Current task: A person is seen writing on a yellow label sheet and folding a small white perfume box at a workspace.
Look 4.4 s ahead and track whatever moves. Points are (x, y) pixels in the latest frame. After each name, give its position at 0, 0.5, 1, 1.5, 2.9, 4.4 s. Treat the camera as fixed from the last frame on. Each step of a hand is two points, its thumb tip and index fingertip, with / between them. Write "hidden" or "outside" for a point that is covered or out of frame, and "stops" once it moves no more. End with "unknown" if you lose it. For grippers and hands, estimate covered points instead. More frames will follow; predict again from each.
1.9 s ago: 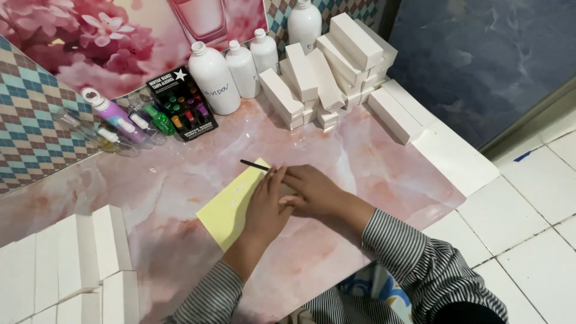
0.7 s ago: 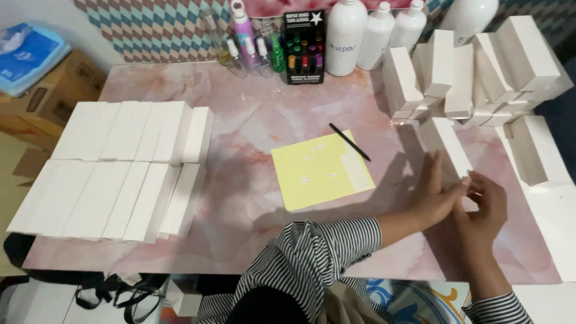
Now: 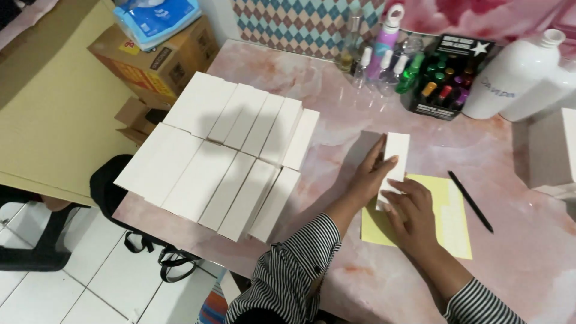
small white perfume box: (393, 171) (399, 180) (388, 152) (417, 175) (376, 158) (379, 144)
left hand: (403, 154)/(388, 131) (404, 163)/(407, 144) (384, 133)/(381, 124) (391, 148)/(413, 150) (366, 130)/(389, 135) (363, 130)/(373, 125)
right hand: (385, 205)/(384, 193) (421, 161)/(430, 140) (372, 195)/(373, 166) (407, 191)/(433, 164) (370, 204)/(367, 177) (392, 188)/(387, 178)

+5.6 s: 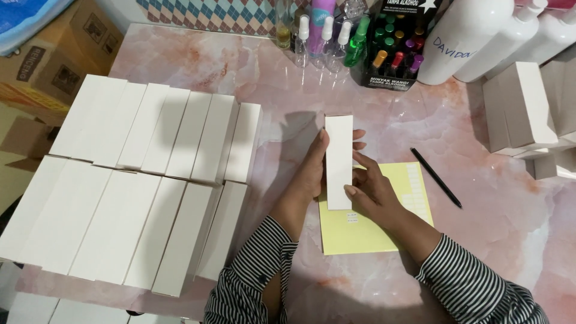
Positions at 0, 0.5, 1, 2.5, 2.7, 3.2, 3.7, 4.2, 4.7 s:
small white perfume box: (339, 162) (357, 169) (352, 171) (337, 166) (340, 169) (358, 170) (339, 147) (354, 158) (351, 153)
left hand: (326, 137)/(354, 130) (355, 144)/(360, 128) (344, 137)/(351, 122) (324, 127)/(338, 113) (327, 128)/(341, 116) (349, 143)/(355, 120) (327, 125)/(330, 111) (347, 140)/(354, 130) (339, 129)/(360, 128)
right hand: (349, 187)/(350, 152) (375, 166)/(390, 138) (366, 171)/(372, 141) (337, 204)/(335, 168) (339, 207)/(333, 174) (367, 173)/(386, 136) (341, 196)/(334, 172) (366, 179)/(359, 155) (351, 184)/(348, 161)

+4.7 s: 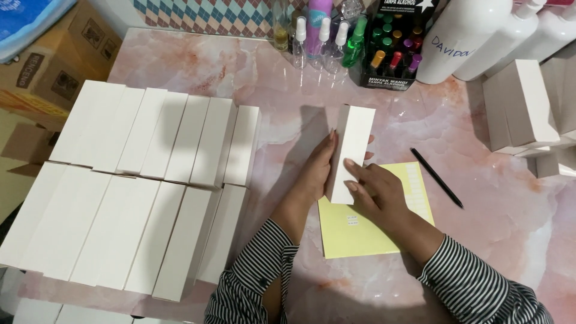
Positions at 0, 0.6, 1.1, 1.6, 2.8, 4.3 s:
small white perfume box: (350, 154) (345, 154) (346, 150) (359, 162) (339, 146) (347, 153)
left hand: (338, 130)/(359, 128) (339, 139)/(347, 131) (333, 126)/(354, 129) (349, 138)/(363, 141) (324, 129)/(341, 115) (334, 126)/(349, 115)
right hand: (351, 184)/(347, 162) (342, 196)/(334, 176) (341, 199)/(334, 180) (368, 174)/(374, 145) (343, 193)/(336, 170) (346, 184)/(348, 155)

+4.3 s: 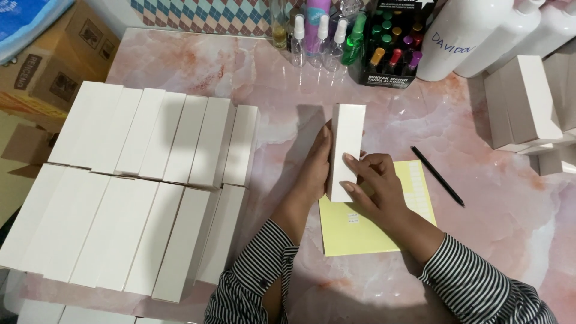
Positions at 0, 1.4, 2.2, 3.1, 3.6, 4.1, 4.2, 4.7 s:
small white perfume box: (347, 152) (343, 153) (359, 172) (353, 184) (337, 170) (345, 175) (340, 176) (346, 169)
left hand: (333, 125)/(349, 114) (327, 128)/(354, 128) (352, 149)/(363, 138) (361, 147)/(362, 131) (332, 128)/(342, 118) (341, 135)/(352, 123) (337, 133)/(345, 119) (340, 133)/(348, 123)
right hand: (346, 183)/(348, 154) (341, 204)/(333, 179) (365, 174)/(403, 134) (364, 169)/(379, 138) (339, 217)/(326, 186) (362, 173)/(383, 133) (346, 186)/(363, 142) (350, 178)/(363, 139)

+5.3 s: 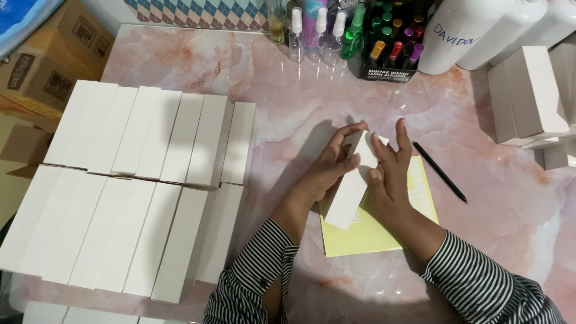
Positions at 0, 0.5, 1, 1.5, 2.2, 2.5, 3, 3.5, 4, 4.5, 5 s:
small white perfume box: (355, 180) (335, 156) (353, 174) (353, 173) (346, 157) (357, 164) (352, 160) (343, 153) (347, 156) stops
black pen: (440, 172) (440, 172) (440, 172) (440, 172) (440, 172) (440, 172) (440, 172) (447, 163) (465, 159) (445, 171) (438, 171)
yellow label sheet: (378, 206) (378, 206) (378, 206) (378, 206) (378, 206) (378, 206) (369, 199) (374, 185) stops
left hand: (363, 160)/(363, 124) (324, 121)/(330, 106) (354, 137)/(366, 130) (362, 153)/(367, 131) (338, 128)/(351, 124) (350, 137)/(361, 133) (359, 145)/(359, 136) (344, 131)/(349, 132) (352, 136)/(354, 127) (356, 136)/(356, 129) (357, 136)/(357, 129)
right hand: (372, 170)/(374, 134) (351, 197)/(332, 168) (366, 167)/(378, 131) (362, 171)/(373, 135) (351, 205)/(337, 167) (360, 181)/(360, 145) (371, 162)/(383, 128) (458, 172)/(452, 156) (437, 151)/(459, 154) (403, 158)/(420, 168) (397, 158)/(413, 166)

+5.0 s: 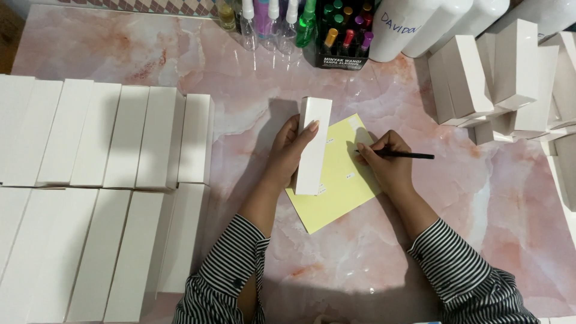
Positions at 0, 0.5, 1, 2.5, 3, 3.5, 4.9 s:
black pen: (395, 154) (395, 154) (396, 154) (398, 154) (399, 154) (403, 155) (384, 123)
right hand: (357, 145)/(373, 151) (358, 143)/(373, 151) (363, 142)/(374, 150) (365, 143)/(378, 150) (367, 141)/(379, 147) (370, 140)/(381, 148) (372, 147)/(366, 146)

